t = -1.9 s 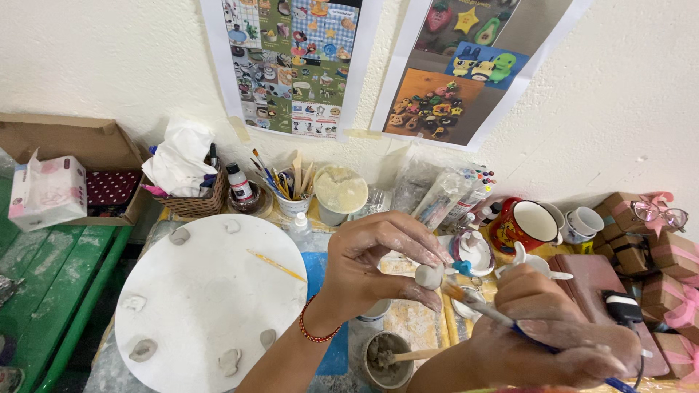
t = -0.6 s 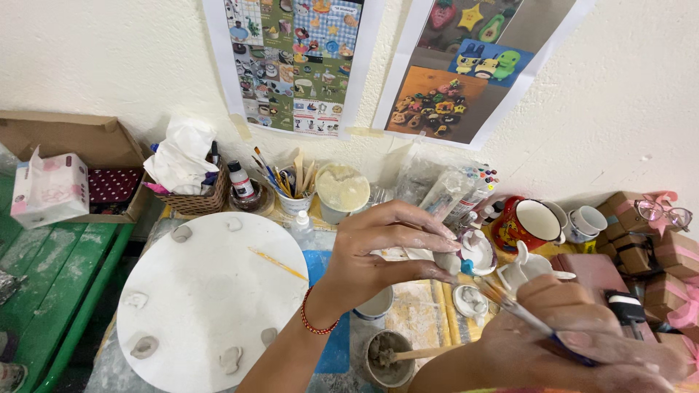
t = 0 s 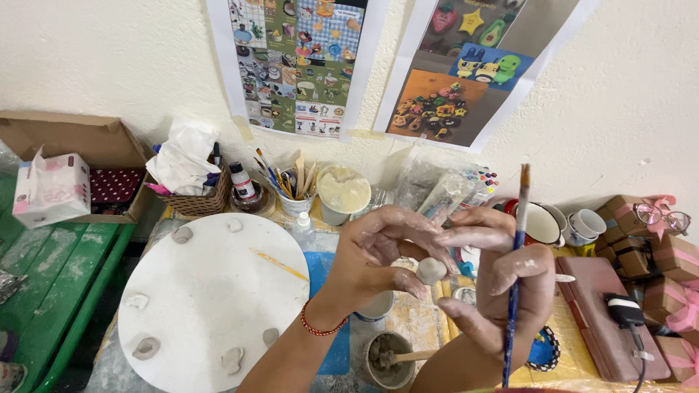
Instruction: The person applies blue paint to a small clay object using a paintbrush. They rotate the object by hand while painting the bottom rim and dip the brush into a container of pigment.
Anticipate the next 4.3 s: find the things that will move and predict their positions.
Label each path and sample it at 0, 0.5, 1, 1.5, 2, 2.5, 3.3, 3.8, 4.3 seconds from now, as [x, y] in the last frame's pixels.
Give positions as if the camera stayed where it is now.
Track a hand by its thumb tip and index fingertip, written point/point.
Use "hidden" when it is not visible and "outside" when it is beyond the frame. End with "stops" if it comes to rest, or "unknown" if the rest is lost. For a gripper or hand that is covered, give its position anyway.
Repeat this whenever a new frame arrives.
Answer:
small grey clay piece: [431, 270] [451, 286] [455, 293] [440, 297] [432, 301] [434, 315] [431, 304] [444, 301] [444, 300]
blue-handled paintbrush: [514, 278] [523, 291] [534, 296] [524, 298] [515, 297] [512, 303] [507, 300] [512, 294] [498, 283]
left hand: [424, 292]/[431, 228] [434, 318]/[446, 264] [448, 308]/[455, 278] [447, 307]/[451, 286] [438, 320]/[445, 293] [438, 335]/[424, 303] [442, 322]/[441, 294] [441, 326]/[454, 282] [442, 324]/[448, 281]
right hand: [440, 299]/[501, 279] [454, 310]/[514, 309] [459, 306]/[524, 308] [448, 308]/[517, 316] [450, 304]/[507, 319] [450, 335]/[505, 327] [467, 306]/[496, 322] [469, 301]/[498, 303] [470, 295]/[483, 280]

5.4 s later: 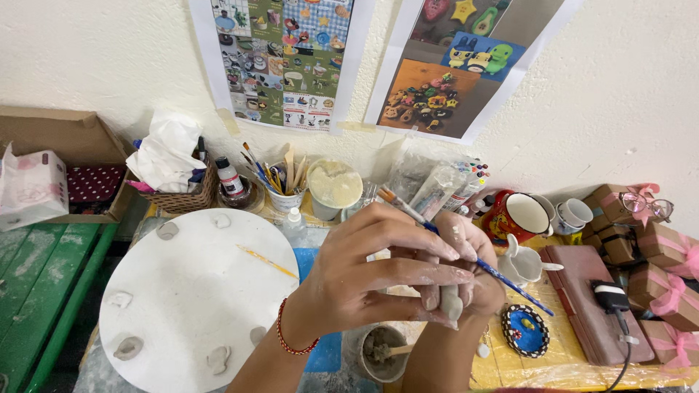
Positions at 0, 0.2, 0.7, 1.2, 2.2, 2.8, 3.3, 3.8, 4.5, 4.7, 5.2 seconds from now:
small grey clay piece: [450, 302] [455, 303] [452, 300] [451, 300] [449, 308] [456, 318] [451, 311] [455, 315] [441, 295] stops
blue-handled paintbrush: [465, 252] [461, 250] [458, 246] [458, 246] [461, 250] [463, 254] [486, 259] [486, 259] [598, 302] [630, 353] [588, 343]
left hand: [438, 322]/[456, 277] [438, 319]/[452, 281] [441, 318]/[444, 280] [451, 317]/[446, 288] [442, 328]/[445, 303] [460, 343]/[464, 310] [458, 320]/[459, 297] [462, 337]/[465, 309] [448, 314]/[455, 292] stops
right hand: [476, 287]/[459, 257] [474, 285]/[464, 255] [470, 289]/[458, 254] [473, 290]/[460, 252] [457, 302]/[461, 256] [477, 301]/[464, 262] [488, 288]/[475, 258] [463, 291]/[476, 270] [639, 332]/[576, 275] [662, 386]/[587, 342] [611, 353]/[562, 321]

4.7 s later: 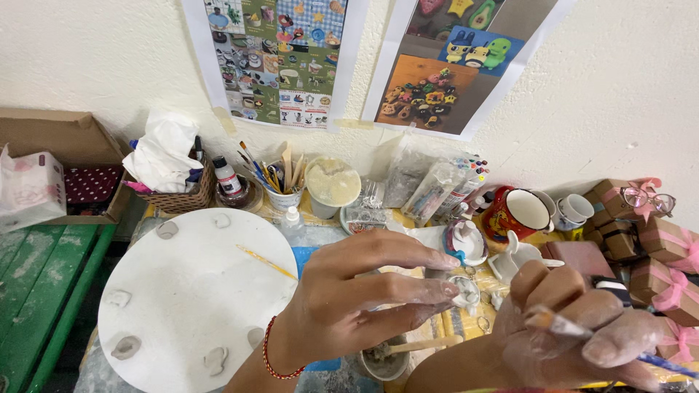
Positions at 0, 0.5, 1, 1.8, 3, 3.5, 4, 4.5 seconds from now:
small grey clay piece: [435, 293] [436, 296] [435, 293] [433, 274] [430, 263] [428, 258] [428, 258] [433, 275]
blue-handled paintbrush: [628, 353] [585, 344] [584, 334] [550, 321] [567, 311] [549, 314] [554, 317] [570, 278]
left hand: [441, 312]/[445, 291] [437, 316]/[447, 294] [436, 313]/[441, 292] [433, 301]/[434, 250] [429, 287]/[431, 245] [428, 276]/[429, 239] [427, 277]/[426, 241] [432, 297]/[432, 270]
right hand: [660, 387]/[585, 342] [608, 353]/[558, 321] [606, 348]/[552, 318] [439, 290]/[471, 269] [465, 278]/[476, 259] [434, 271]/[457, 253] [439, 271]/[460, 249] [485, 260]/[468, 223]

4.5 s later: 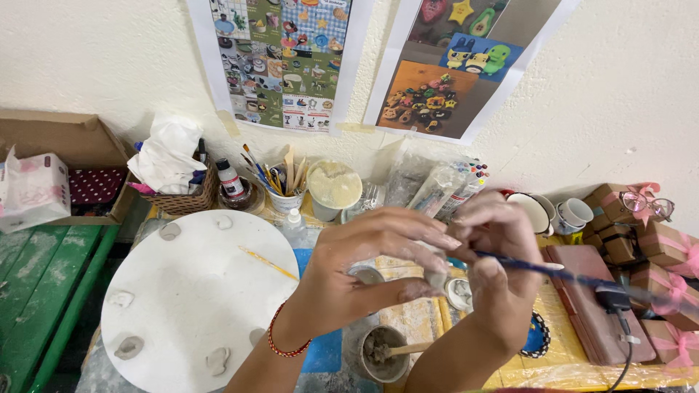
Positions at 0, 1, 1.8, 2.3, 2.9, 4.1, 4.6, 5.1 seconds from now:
small grey clay piece: [435, 274] [441, 286] [423, 281] [418, 274] [422, 243] [419, 221] stops
blue-handled paintbrush: [568, 277] [572, 299] [554, 279] [553, 276] [564, 283] [555, 280] [551, 279] [548, 277]
left hand: [434, 295]/[434, 269] [420, 309]/[422, 288] [403, 303]/[397, 285] [399, 295]/[392, 273] [404, 261]/[398, 230] [393, 224]/[393, 205] stops
right hand: [485, 260]/[468, 224] [463, 301]/[446, 276] [447, 292]/[426, 270] [440, 282]/[423, 265] [430, 248]/[434, 231] [429, 228]/[431, 221] stops

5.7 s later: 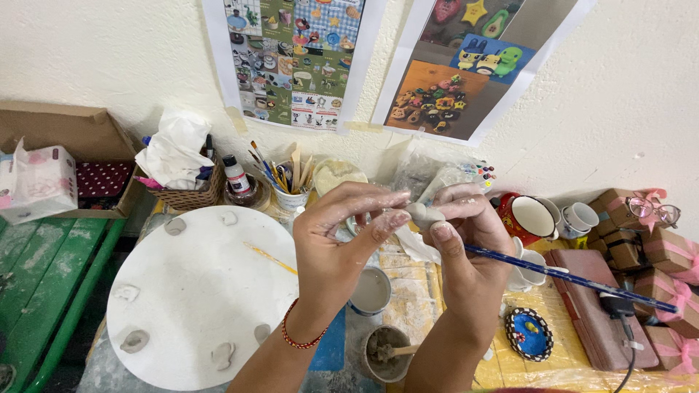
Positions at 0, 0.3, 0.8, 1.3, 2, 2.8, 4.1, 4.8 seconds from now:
small grey clay piece: [424, 215] [423, 214] [452, 235] [433, 252] [429, 249] [430, 234] [430, 240] [436, 250]
blue-handled paintbrush: [554, 274] [549, 271] [562, 246] [546, 247] [544, 245] [562, 265] [570, 276] [557, 329]
left hand: [403, 219]/[400, 198] [399, 216]/[398, 198] [420, 257]/[410, 227] [420, 273]/[415, 250] [417, 274]/[406, 250] [412, 247]/[403, 214] [434, 261]/[433, 224] [437, 267]/[444, 241]
right hand: [435, 221]/[436, 216] [434, 220]/[436, 216] [477, 240]/[453, 231] [456, 254]/[433, 249] [452, 252]/[430, 246] [449, 242]/[439, 233] [473, 233]/[446, 234] [566, 325]/[507, 292]

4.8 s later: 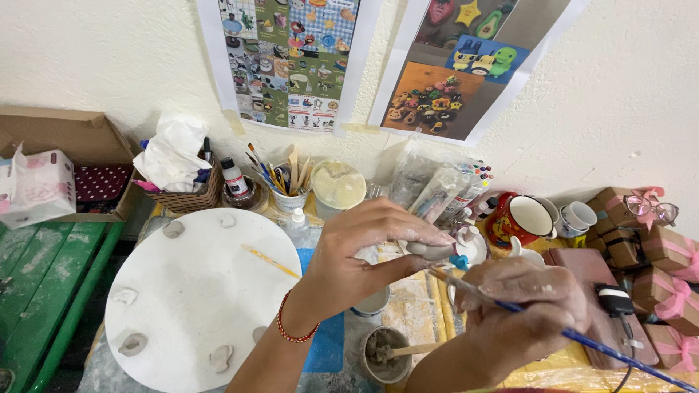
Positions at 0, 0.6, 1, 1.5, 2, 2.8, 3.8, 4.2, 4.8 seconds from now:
blue-handled paintbrush: [552, 326] [555, 316] [548, 325] [577, 313] [581, 314] [565, 326] [559, 317] [555, 320] [584, 314]
right hand: [560, 323]/[503, 291] [584, 298]/[530, 275] [558, 298]/[503, 293] [591, 265]/[540, 279] [575, 320]/[527, 294] [556, 306]/[541, 287] [555, 296]/[533, 280] [542, 295]/[535, 281] [596, 289]/[556, 291]

